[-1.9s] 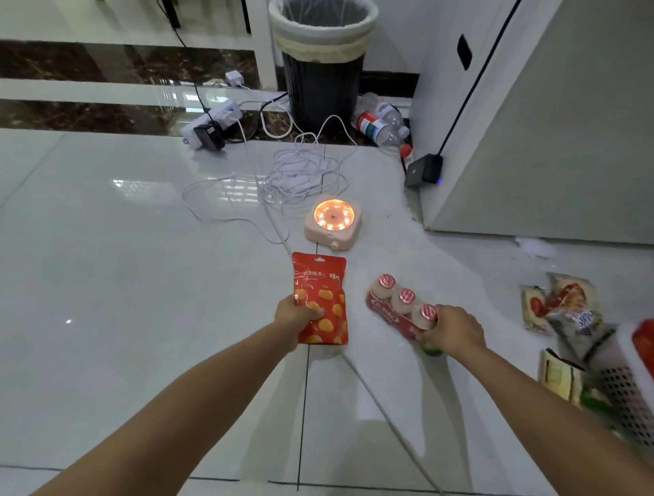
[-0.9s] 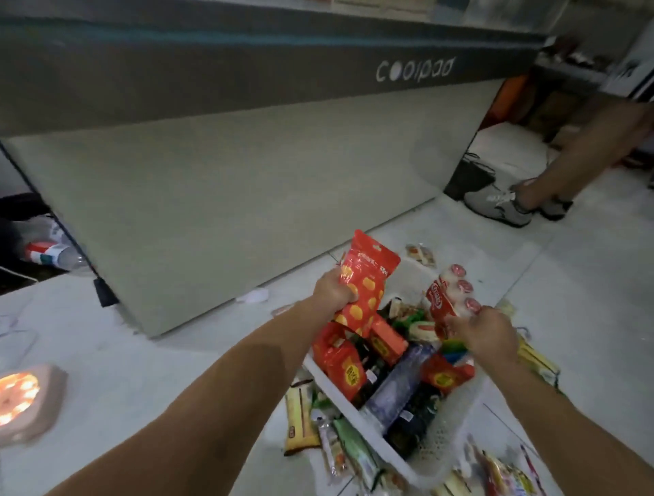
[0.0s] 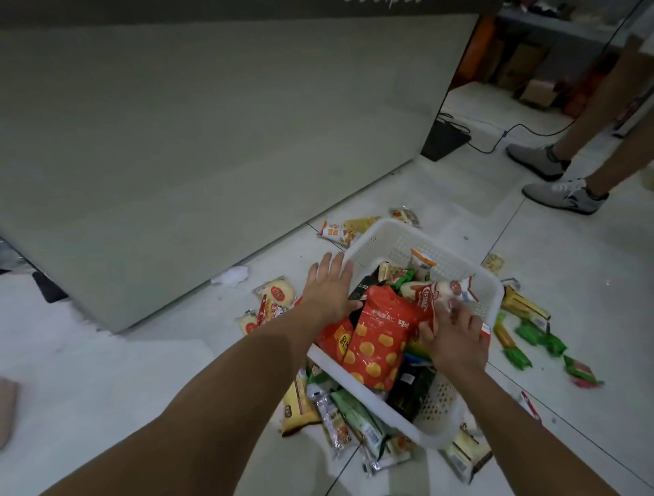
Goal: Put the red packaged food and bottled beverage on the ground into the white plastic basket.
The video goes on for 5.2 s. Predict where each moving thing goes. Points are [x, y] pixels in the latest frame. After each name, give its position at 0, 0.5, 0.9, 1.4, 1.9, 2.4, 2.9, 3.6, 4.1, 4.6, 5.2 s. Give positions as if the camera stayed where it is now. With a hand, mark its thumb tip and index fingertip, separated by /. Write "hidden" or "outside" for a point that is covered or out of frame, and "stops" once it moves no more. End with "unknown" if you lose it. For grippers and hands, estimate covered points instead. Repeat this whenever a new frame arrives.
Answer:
clear square cracker packet: [405, 216] [405, 216] [405, 216] [405, 216] [405, 216] [405, 216] [405, 216] [405, 216] [405, 216] [405, 216] [417, 209]
left hand: [363, 299]/[349, 254] [360, 266]/[355, 203] outside unknown
right hand: [422, 319]/[440, 299] [468, 269]/[485, 244] unknown

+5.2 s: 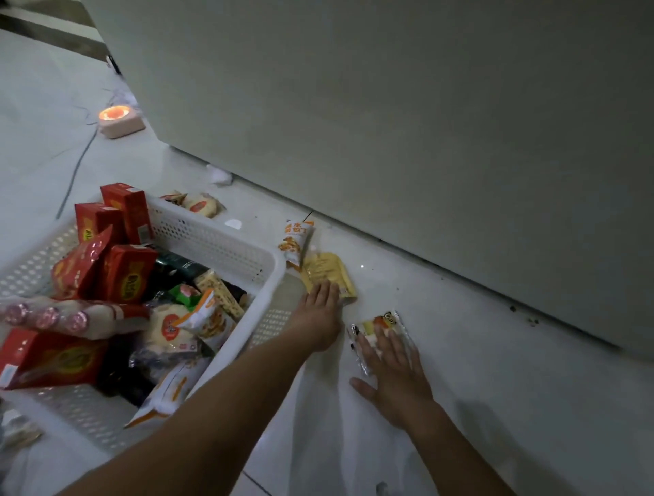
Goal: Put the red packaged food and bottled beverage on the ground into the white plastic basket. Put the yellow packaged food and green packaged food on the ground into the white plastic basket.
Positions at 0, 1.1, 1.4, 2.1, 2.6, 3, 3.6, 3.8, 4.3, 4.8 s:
flat yellow snack pouch: [328, 274] [201, 277] [158, 353] [124, 370] stops
clear square cracker packet: [380, 336] [346, 353] [154, 316] [97, 366] stops
yellow and brown cake packet: outside outside outside outside outside [271, 396] [142, 345] [153, 347] [179, 350] [203, 352]
left hand: [342, 318]/[334, 281] [149, 281]/[169, 268] [116, 343]/[109, 300] outside outside outside outside outside outside outside
right hand: [353, 380]/[363, 325] [329, 387]/[369, 330] [161, 333]/[202, 240] outside outside/[245, 486] [278, 411]/[318, 400] [156, 359]/[205, 333] [167, 363]/[213, 337] [187, 361]/[233, 340] [209, 368]/[253, 343]

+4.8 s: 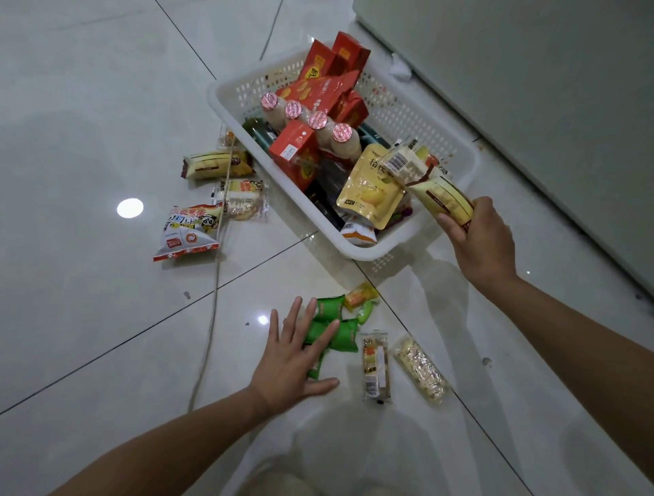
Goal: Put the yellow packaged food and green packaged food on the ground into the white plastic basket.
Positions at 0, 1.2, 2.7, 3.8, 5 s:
yellow and brown cake packet: [441, 196] [445, 210] [453, 187] [421, 165] [421, 165]
bunch of green candy packets: [329, 329] [360, 311] [371, 216] [337, 199] [337, 199]
narrow rice cracker packet: [375, 366] [375, 366] [375, 366] [375, 366] [358, 327]
clear-wrapped nut bar: [420, 369] [420, 369] [420, 369] [420, 369] [451, 322]
left hand: [339, 377]/[334, 315] [370, 340]/[377, 306] [386, 240]/[390, 192] [280, 218]/[258, 176] [342, 342]/[344, 317]
right hand: [438, 211]/[468, 210] [441, 223]/[468, 218] [450, 202]/[477, 206] [463, 246]/[498, 213] [442, 344]/[462, 331]

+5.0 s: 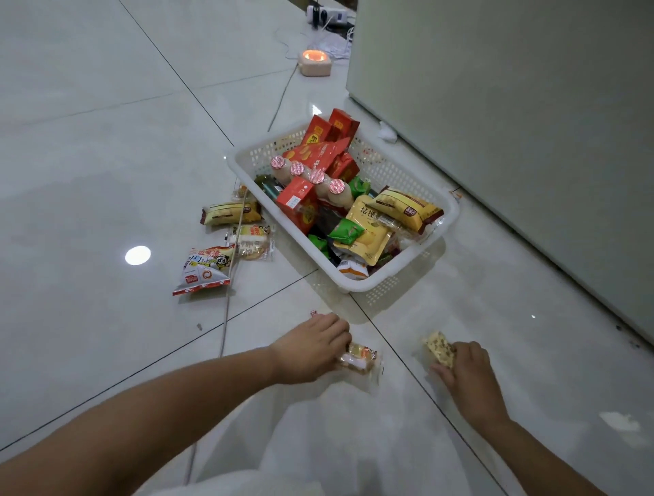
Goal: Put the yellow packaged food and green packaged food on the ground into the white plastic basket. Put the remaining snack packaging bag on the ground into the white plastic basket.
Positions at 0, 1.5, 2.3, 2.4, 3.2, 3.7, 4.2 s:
narrow rice cracker packet: [356, 357] [372, 204] [372, 204] [372, 204] [372, 204] [372, 204] hidden
clear-wrapped nut bar: [440, 350] [359, 169] hidden hidden hidden hidden hidden
white and red snack bag: [205, 270] [205, 270] [196, 262] [200, 257] [178, 253] [276, 117] [347, 159]
clear square cracker packet: [251, 241] [251, 241] [241, 242] [247, 243] [263, 276] [367, 151] [371, 187]
left hand: [339, 368]/[341, 344] [191, 256]/[155, 210] [185, 276]/[189, 234] [187, 270]/[193, 232] [175, 264]/[151, 234] [286, 124]/[235, 110] [248, 129]/[218, 127]
right hand: [434, 372]/[451, 359] [223, 210]/[249, 166] [256, 248]/[240, 220] [254, 248]/[242, 223] [249, 272]/[266, 258] [354, 133]/[388, 116] [354, 216]/[390, 192]

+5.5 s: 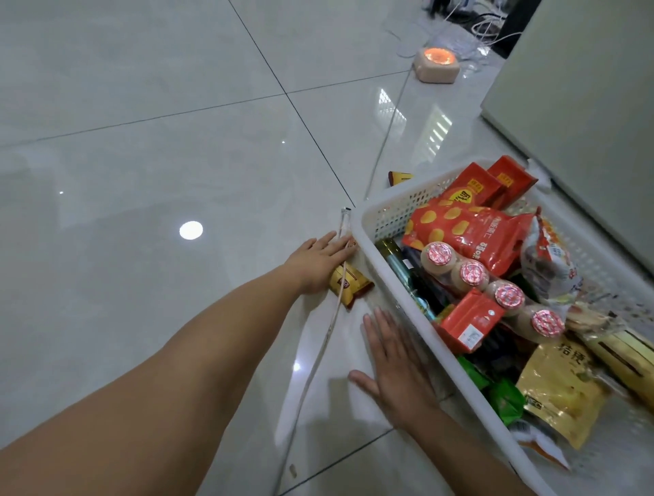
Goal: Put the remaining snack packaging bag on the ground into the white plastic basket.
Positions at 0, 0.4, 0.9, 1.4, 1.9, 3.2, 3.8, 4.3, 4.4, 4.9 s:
yellow and brown cake packet: [348, 282] [339, 293] [324, 311] [327, 332] [343, 352] [393, 439] outside [627, 295] stops
narrow rice cracker packet: [345, 221] [345, 221] [314, 259] [309, 279] [296, 297] [295, 283] [454, 202] [412, 231] [405, 237] [405, 237]
small pink candy: hidden hidden hidden hidden hidden [412, 495] outside [653, 408] [653, 408] hidden
left hand: [334, 270]/[355, 241] [315, 284]/[340, 251] [293, 309]/[307, 256] [291, 313]/[309, 284] [266, 317]/[277, 300] [287, 326]/[284, 290] [463, 241]/[473, 198] [466, 222]/[456, 174] [492, 189]/[479, 142] [475, 85]/[511, 14]
right hand: [348, 370]/[368, 317] [335, 339]/[353, 287] [344, 350]/[364, 303] [339, 357]/[355, 317] [352, 381]/[373, 342] outside/[412, 455] outside outside outside outside

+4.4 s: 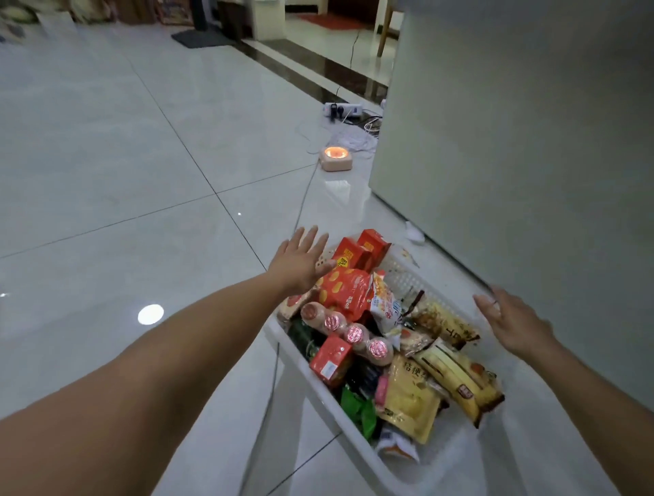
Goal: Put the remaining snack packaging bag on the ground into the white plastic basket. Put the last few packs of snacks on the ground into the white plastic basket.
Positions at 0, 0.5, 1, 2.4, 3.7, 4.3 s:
white plastic basket: [383, 363] [383, 363] [383, 363] [383, 363] [367, 335] [396, 353]
yellow and brown cake packet: [305, 250] [305, 250] [305, 250] [349, 217] [380, 263] [380, 263]
small white and orange snack packet: hidden [486, 315] [486, 315] [478, 298] [419, 301] [419, 301]
left hand: [333, 261]/[325, 230] [317, 195]/[328, 154] [333, 224]/[341, 191] [351, 219]/[343, 216] [326, 242]/[322, 248] [351, 249]/[343, 252]
right hand: [475, 295]/[488, 284] [515, 224]/[527, 235] [475, 259]/[491, 271] [480, 307]/[483, 288] [470, 345]/[473, 341] [493, 377]/[509, 390]

